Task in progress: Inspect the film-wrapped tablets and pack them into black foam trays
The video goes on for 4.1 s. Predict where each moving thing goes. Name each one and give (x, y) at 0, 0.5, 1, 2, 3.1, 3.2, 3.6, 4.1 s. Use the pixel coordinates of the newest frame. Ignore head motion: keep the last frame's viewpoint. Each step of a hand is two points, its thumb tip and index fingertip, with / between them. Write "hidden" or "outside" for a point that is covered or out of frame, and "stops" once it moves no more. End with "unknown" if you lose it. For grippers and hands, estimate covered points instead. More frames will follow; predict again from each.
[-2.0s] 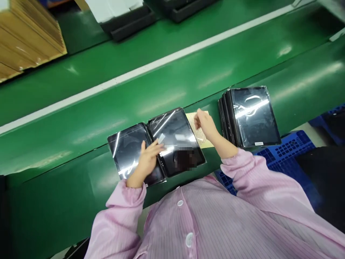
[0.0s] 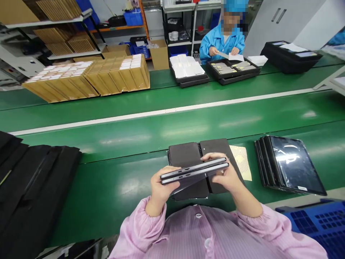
film-wrapped tablet: (194, 175) (194, 179) (193, 174) (187, 173) (190, 176) (190, 177) (190, 170) (195, 173)
film-wrapped tablet: (194, 168) (193, 173) (205, 167) (190, 170) (193, 175) (193, 175) (194, 168) (200, 172)
left hand: (178, 184)/(174, 173) (177, 192)/(177, 175) (170, 145)/(175, 146) (181, 146)/(180, 140) (186, 152)/(181, 137) (185, 159)/(179, 144) (186, 173)/(185, 154) (180, 138)/(188, 132)
right hand: (210, 178)/(208, 163) (214, 180)/(212, 168) (198, 175)/(198, 157) (182, 147)/(180, 142) (186, 154)/(183, 137) (188, 161)/(186, 140) (200, 171)/(190, 152) (192, 138)/(183, 132)

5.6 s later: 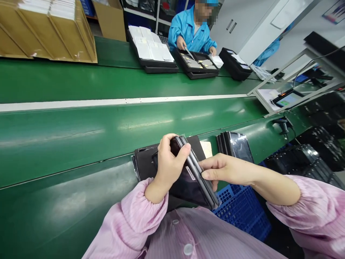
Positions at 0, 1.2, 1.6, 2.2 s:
film-wrapped tablet: (191, 176) (183, 181) (166, 177) outside
film-wrapped tablet: (199, 171) (190, 177) (171, 175) outside
left hand: (187, 145)/(179, 140) (173, 151)/(165, 140) (164, 187)/(151, 160) (194, 234)/(177, 184)
right hand: (200, 179)/(191, 183) (197, 188)/(178, 174) (176, 183)/(165, 156) outside/(226, 223)

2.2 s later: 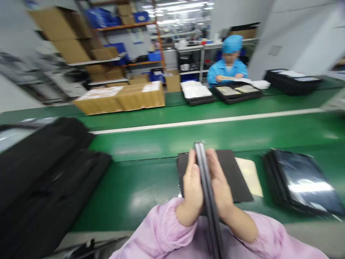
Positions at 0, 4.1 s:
left hand: (197, 163)/(196, 151) (15, 252)/(19, 248)
right hand: (218, 184)/(212, 160) (116, 163)/(125, 162)

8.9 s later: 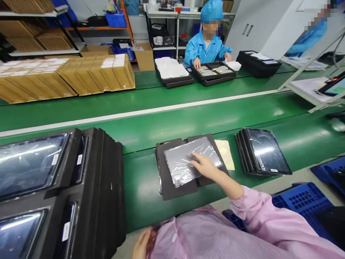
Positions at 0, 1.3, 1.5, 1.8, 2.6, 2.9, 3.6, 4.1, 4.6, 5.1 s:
film-wrapped tablet: hidden (239, 161) (234, 161) (225, 158) (224, 131) (224, 141) (213, 141) (219, 156) (220, 153) (220, 150)
film-wrapped tablet: (192, 160) (237, 155) (233, 156) (223, 153) (226, 118) (224, 136) (211, 134) (222, 155) (223, 151) (223, 149)
left hand: (150, 222)/(152, 230) (228, 167)/(219, 159) (226, 167)/(220, 158) (217, 159)/(210, 152) (216, 140)/(198, 123) (212, 146)/(206, 142) unknown
right hand: (191, 163)/(187, 153) (248, 158)/(241, 150) (244, 158)/(239, 151) (235, 154)/(231, 150) (232, 134)/(229, 133) (237, 145)/(233, 133) (224, 147)/(218, 142) (213, 143)/(209, 142) (210, 128)/(206, 125) (210, 127)/(207, 125)

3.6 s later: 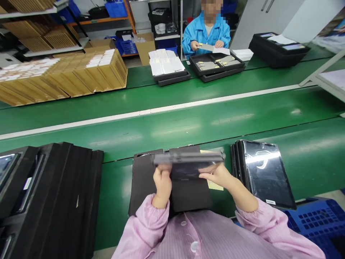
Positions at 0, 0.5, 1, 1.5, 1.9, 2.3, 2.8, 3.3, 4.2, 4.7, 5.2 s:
film-wrapped tablet: (189, 164) (191, 188) (191, 186) (191, 183) (190, 181) (190, 181) (191, 185) (189, 187) (187, 182) (194, 189) (196, 178)
film-wrapped tablet: (189, 155) (196, 186) (194, 185) (194, 181) (194, 179) (194, 180) (195, 183) (194, 186) (191, 181) (199, 188) (201, 176)
right hand: (199, 177)/(196, 165) (187, 168)/(186, 163) (185, 150)/(183, 143) (185, 149)/(184, 143) (186, 156)/(184, 143) (187, 161)/(183, 142) (187, 159)/(184, 142) (186, 160)/(183, 142) (196, 185)/(186, 166) (188, 150)/(176, 140) (189, 142)/(177, 136)

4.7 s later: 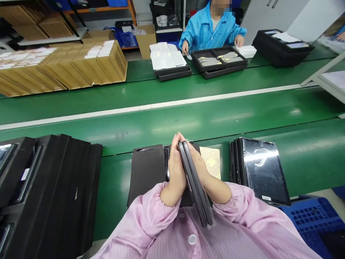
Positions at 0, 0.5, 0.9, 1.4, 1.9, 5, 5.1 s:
film-wrapped tablet: (193, 184) (195, 173) (202, 169) (203, 164) (193, 169) (84, 227) (87, 227)
film-wrapped tablet: (198, 183) (200, 171) (210, 166) (211, 161) (201, 168) (191, 183) (191, 165)
left hand: (176, 151)/(179, 136) (177, 143)/(182, 132) (196, 134)/(194, 135) (196, 133)/(195, 132) (187, 164)/(187, 144) (79, 249)/(76, 238) (75, 254)/(78, 238)
right hand: (188, 146)/(177, 136) (189, 139)/(177, 132) (198, 144)/(198, 142) (205, 159)/(212, 157) (200, 152)/(192, 138) (188, 185)/(187, 170) (183, 180)/(185, 164)

